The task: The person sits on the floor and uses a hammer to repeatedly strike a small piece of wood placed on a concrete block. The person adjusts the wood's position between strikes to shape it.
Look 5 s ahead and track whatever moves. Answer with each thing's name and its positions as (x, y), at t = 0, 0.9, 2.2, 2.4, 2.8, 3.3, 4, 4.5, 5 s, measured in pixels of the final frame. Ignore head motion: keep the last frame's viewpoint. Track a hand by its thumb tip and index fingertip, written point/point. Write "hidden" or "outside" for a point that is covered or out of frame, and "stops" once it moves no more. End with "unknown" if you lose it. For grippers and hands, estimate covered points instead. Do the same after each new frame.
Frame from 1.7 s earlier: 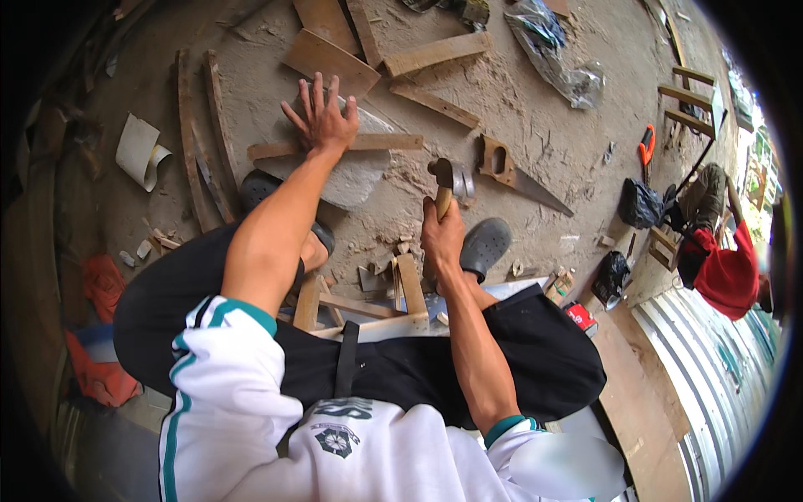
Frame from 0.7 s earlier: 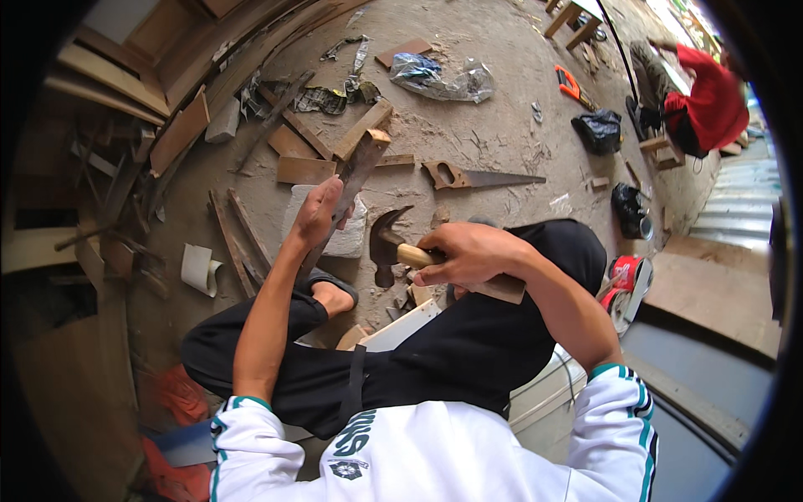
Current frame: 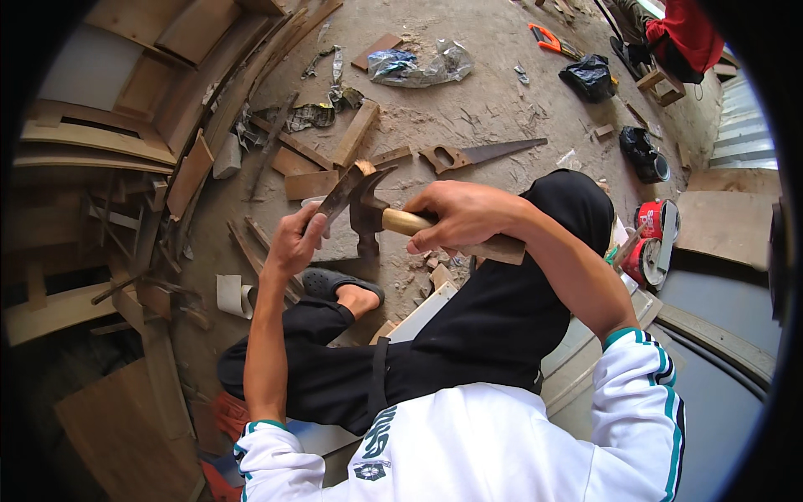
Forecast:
claw hammer with wooden handle: (408, 225) (417, 194) (469, 156) (479, 146) (499, 147) (520, 166) (490, 151) (446, 214) (435, 222)
narrow brown wooden strip: (321, 216) (347, 189) (384, 130) (405, 123) (435, 120) (450, 128) (359, 183) (347, 231) (352, 235)
left hand: (324, 213)/(330, 219) (334, 195)/(338, 228) (418, 107)/(412, 111) (443, 111)/(431, 112) (463, 119)/(454, 119) (468, 113)/(463, 124) (377, 178)/(361, 171) (365, 227)/(355, 217) (356, 202)/(338, 196)
right hand: (410, 252)/(423, 236) (414, 210)/(419, 215) (477, 175)/(478, 155) (494, 166)/(494, 150) (519, 162)/(515, 161) (537, 181)/(534, 184) (492, 166)/(501, 164) (439, 226)/(448, 224) (417, 230)/(431, 236)

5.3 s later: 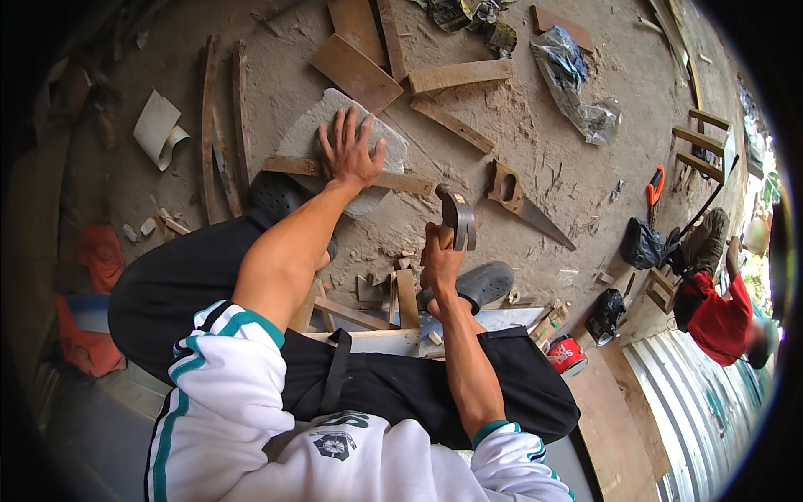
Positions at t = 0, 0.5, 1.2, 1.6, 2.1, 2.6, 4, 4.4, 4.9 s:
claw hammer with wooden handle: (448, 233) (437, 226) (450, 232) (435, 225) (441, 220) (448, 234) (453, 213) (440, 222) (471, 218)
narrow brown wooden strip: (349, 173) (349, 171) (351, 168) (351, 163) (353, 162) (355, 157) (356, 147) (359, 144) (360, 140)
left hand: (382, 142)/(370, 113) (379, 142)/(370, 114) (378, 133)/(370, 103) (385, 130)/(376, 99) (382, 127)/(374, 94) (390, 126)/(385, 92) (386, 111)/(375, 79) (387, 108)/(374, 76) (392, 106)/(385, 73)
right hand: (428, 226)/(430, 235) (424, 226)/(424, 235) (425, 222)/(424, 235) (428, 221)/(427, 232) (425, 221)/(427, 228) (423, 226)/(422, 238) (436, 208)/(434, 221) (423, 217)/(422, 232) (449, 207)/(445, 222)

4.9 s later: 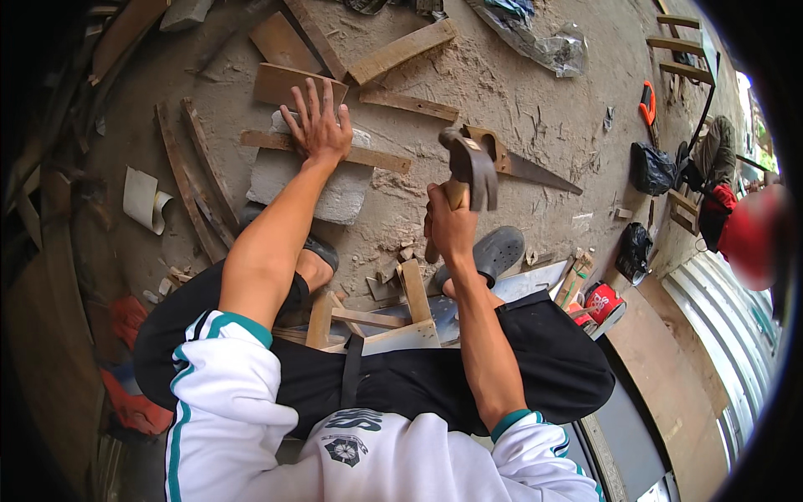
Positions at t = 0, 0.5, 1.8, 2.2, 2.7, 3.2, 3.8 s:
claw hammer with wooden handle: (455, 195) (434, 211) (482, 363) (506, 384) (529, 404) (532, 386) (534, 401)
narrow brown wooden strip: (326, 149) (331, 145) (399, 213) (442, 299) (473, 306) (473, 260) (495, 268)
left hand: (347, 106)/(328, 78) (354, 104)/(341, 73) (434, 191)/(436, 196) (486, 311)/(471, 271) (503, 324)/(501, 274) (516, 300)/(457, 231) (536, 306)/(455, 244)
right hand: (430, 190)/(430, 206) (405, 204)/(408, 214) (474, 392)/(470, 360) (495, 406)/(491, 386) (518, 421)/(513, 408) (531, 399)/(521, 377) (523, 423)/(515, 397)

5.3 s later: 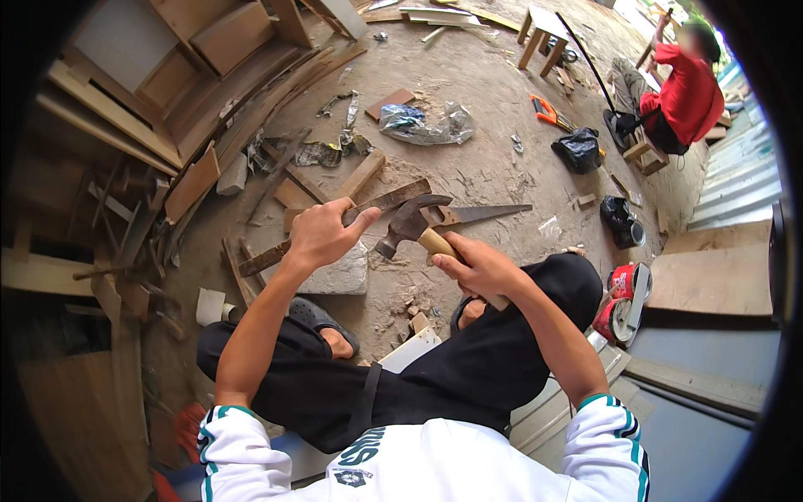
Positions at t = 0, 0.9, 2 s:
claw hammer with wooden handle: (439, 246) (435, 239) (434, 212)
narrow brown wooden strip: (339, 225) (347, 229) (347, 246)
left hand: (379, 213)/(349, 213) (367, 222)/(355, 222) (362, 236)/(352, 257)
right hand: (434, 258)/(444, 256) (438, 261)/(453, 245) (429, 222)/(458, 212)

